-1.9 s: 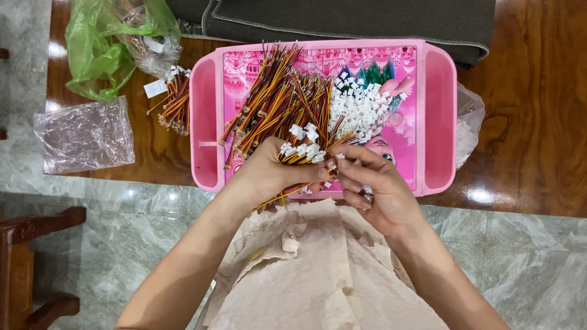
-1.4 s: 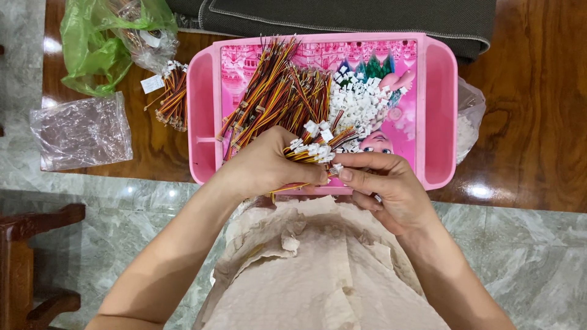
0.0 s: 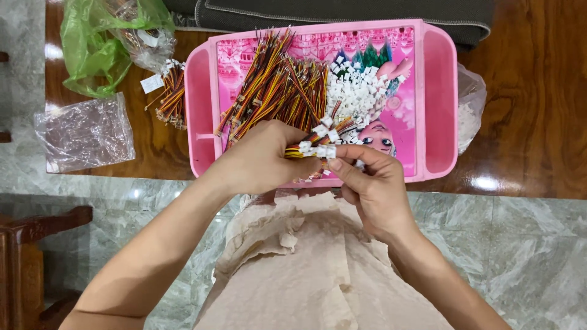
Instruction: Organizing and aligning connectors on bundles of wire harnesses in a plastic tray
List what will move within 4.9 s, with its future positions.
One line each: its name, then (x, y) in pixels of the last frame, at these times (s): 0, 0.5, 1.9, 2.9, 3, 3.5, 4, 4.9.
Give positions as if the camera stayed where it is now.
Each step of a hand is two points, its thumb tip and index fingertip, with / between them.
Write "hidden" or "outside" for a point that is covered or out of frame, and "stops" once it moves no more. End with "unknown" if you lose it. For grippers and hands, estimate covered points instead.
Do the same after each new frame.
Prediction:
bundle of wires with white connectors: (301, 148) (297, 142) (274, 122) (293, 138) (296, 142) (267, 101) (266, 83) (299, 131)
handful of white connectors: (360, 165) hidden hidden hidden hidden hidden hidden (373, 176)
red, yellow and black wire harness: hidden hidden (330, 144) (328, 127) (331, 127) (318, 136) (312, 127) (297, 173)
left hand: (318, 166)/(308, 169) (312, 153)/(315, 150) (309, 109)/(310, 110) (327, 146)/(320, 151) (332, 146)/(322, 153) (311, 97)/(309, 101) (312, 80)/(312, 84) (342, 149)/(341, 140)
right hand: (332, 162)/(333, 153) (334, 152)/(332, 144) (338, 163)/(335, 162) (329, 171)/(323, 171) (332, 170)/(324, 171) (323, 171)/(315, 168) (333, 181)/(321, 171) (354, 142)/(344, 132)

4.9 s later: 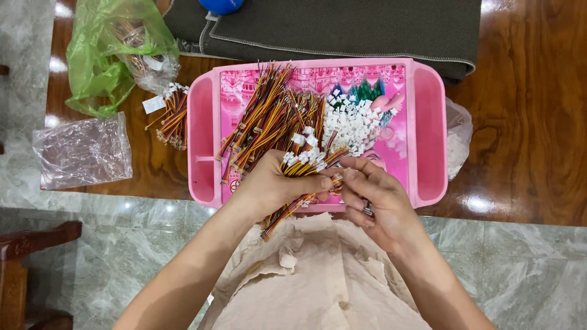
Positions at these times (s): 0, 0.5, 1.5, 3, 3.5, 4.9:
bundle of wires with white connectors: (298, 166) (303, 174) (310, 173) (311, 172) (310, 179) (309, 184)
handful of white connectors: (368, 208) (372, 210) hidden hidden hidden (353, 202)
red, yellow and black wire harness: (295, 206) (295, 213) (274, 211) hidden hidden hidden
left hand: (338, 185)/(338, 176) (340, 192)/(332, 194) (322, 210)/(315, 209) (321, 189)/(314, 196) (319, 198)/(316, 189) (316, 202)/(323, 188)
right hand: (350, 175)/(341, 164) (345, 179)/(339, 171) (349, 198)/(342, 186) (337, 187)/(336, 179) (326, 191)/(323, 183) (326, 197)/(325, 190)

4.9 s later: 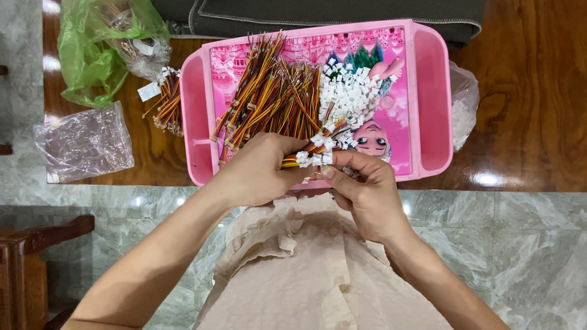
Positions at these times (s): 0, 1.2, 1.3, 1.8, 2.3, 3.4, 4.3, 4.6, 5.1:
bundle of wires with white connectors: (303, 155) (273, 175) (272, 172) (285, 164) (290, 152) (275, 148) (277, 154) (281, 145) (259, 113)
handful of white connectors: (349, 171) (359, 182) (358, 178) (352, 156) hidden hidden hidden hidden hidden
red, yellow and black wire harness: hidden hidden hidden hidden hidden (318, 134) (318, 147) (324, 128) (302, 151)
left hand: (310, 172)/(318, 159) (314, 166)/(311, 166) (317, 164)/(309, 165) (301, 167)/(302, 161) (305, 164)/(305, 144) (276, 158)/(279, 144) (314, 155)/(314, 156) (325, 150)/(315, 148) (298, 107)/(296, 107)
right hand: (321, 168)/(320, 161) (332, 152)/(329, 144) (330, 149)/(329, 141) (327, 153)/(326, 146) (323, 152)/(323, 145) (306, 158)/(304, 174) (310, 178)/(311, 182) (316, 170)/(318, 189) (299, 196)/(292, 205)

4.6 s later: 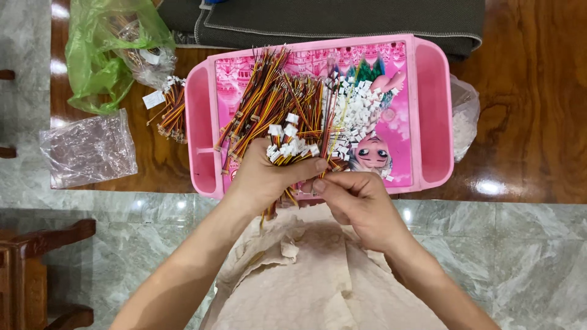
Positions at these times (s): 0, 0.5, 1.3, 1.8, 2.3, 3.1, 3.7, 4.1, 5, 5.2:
bundle of wires with white connectors: (284, 159) (263, 129) (289, 155) (299, 161) (293, 157) (297, 157) (297, 157) (300, 160) (295, 160) (299, 164)
handful of white connectors: hidden hidden (363, 170) (355, 158) (355, 171) hidden hidden hidden (361, 177) (359, 174)
red, yellow and black wire harness: (327, 142) (305, 166) (286, 202) (299, 207) (288, 197) (278, 196) (274, 197) (274, 197) hidden hidden
left hand: (327, 165)/(317, 163) (301, 124)/(300, 123) (333, 161)/(326, 170) (344, 173)/(321, 189) (338, 170)/(325, 177) (330, 191)/(322, 188) (326, 194)/(320, 192) (326, 192)/(314, 194) (313, 177)/(296, 184) (316, 183)/(298, 184)
right hand: (318, 183)/(320, 202) (301, 209)/(294, 219) (370, 156)/(340, 135) (361, 136)/(351, 135) (339, 156)/(335, 146) (347, 181)/(336, 166) (343, 183)/(336, 169) (339, 182)/(333, 172) (326, 175)/(325, 165) (330, 173)/(328, 163)

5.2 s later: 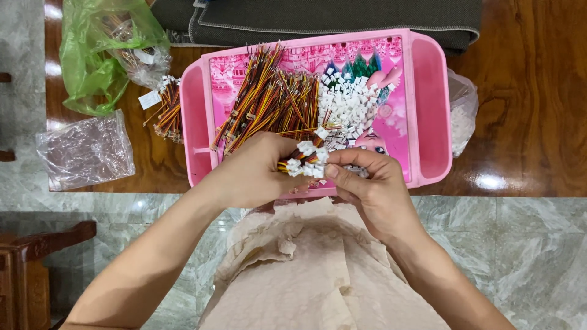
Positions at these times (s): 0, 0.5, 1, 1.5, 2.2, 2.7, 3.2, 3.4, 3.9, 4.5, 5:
bundle of wires with white connectors: (295, 161) (295, 158) (273, 128) (273, 132) (277, 161) (266, 134) (283, 154) (283, 153) (291, 159) (292, 160) (299, 160)
handful of white connectors: (356, 171) (349, 178) hidden hidden hidden hidden hidden (359, 183) (364, 185) (366, 185) hidden
red, yellow and black wire harness: hidden hidden hidden hidden hidden (300, 171) (293, 188) (285, 193) (280, 200) stops
red, yellow and black wire harness: hidden hidden hidden (330, 126) (348, 86) stops
left hand: (313, 180)/(295, 182) (311, 173)/(302, 179) (296, 141)/(287, 126) (291, 144)/(283, 149) (316, 166)/(305, 167) (305, 128)/(304, 127) (327, 164)/(322, 161) (324, 163)/(318, 161) (324, 182)/(317, 175) (323, 181)/(314, 179) (322, 190)/(316, 188)
right hand: (327, 170)/(325, 160) (323, 176)/(321, 167) (347, 147)/(338, 160) (311, 175)/(296, 180) (297, 177)/(303, 186) (305, 220)/(295, 220) (338, 148)/(327, 149) (352, 159)/(324, 142) (348, 171)/(337, 148) (349, 165)/(333, 152) (347, 174)/(337, 166)

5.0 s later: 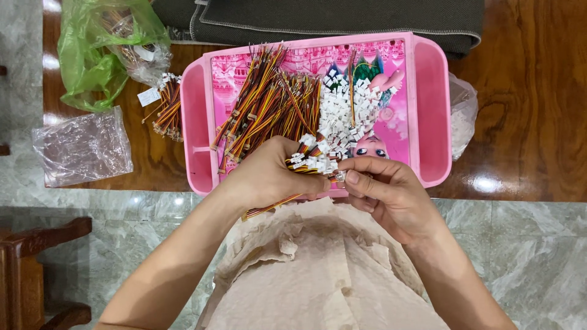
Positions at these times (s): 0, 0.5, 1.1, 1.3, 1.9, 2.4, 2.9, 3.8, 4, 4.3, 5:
bundle of wires with white connectors: (303, 162) (302, 162) (301, 160) (303, 159) (301, 163) (255, 141) (263, 148) (288, 153) (294, 160) (292, 150) (310, 153)
red, yellow and black wire harness: hidden hidden hidden hidden hidden (306, 119) (301, 122) (345, 147) (338, 140) (329, 144) (322, 193)
left hand: (325, 192)/(319, 191) (325, 193)/(313, 191) (316, 184)/(308, 183) (319, 182)/(312, 177) (316, 182)/(310, 181) (281, 151)/(287, 154) (297, 152)/(288, 155) (317, 151)/(310, 160) (333, 163)/(322, 165) (330, 156)/(318, 155) (360, 165)/(351, 167)
right hand: (349, 176)/(339, 168) (344, 182)/(337, 171) (340, 180)/(336, 169) (338, 174)/(338, 162) (333, 179)/(335, 169) (341, 145)/(335, 150) (311, 146)/(316, 141) (348, 179)/(351, 186) (331, 175)/(333, 176) (325, 187)/(328, 186) (368, 146)/(356, 145)

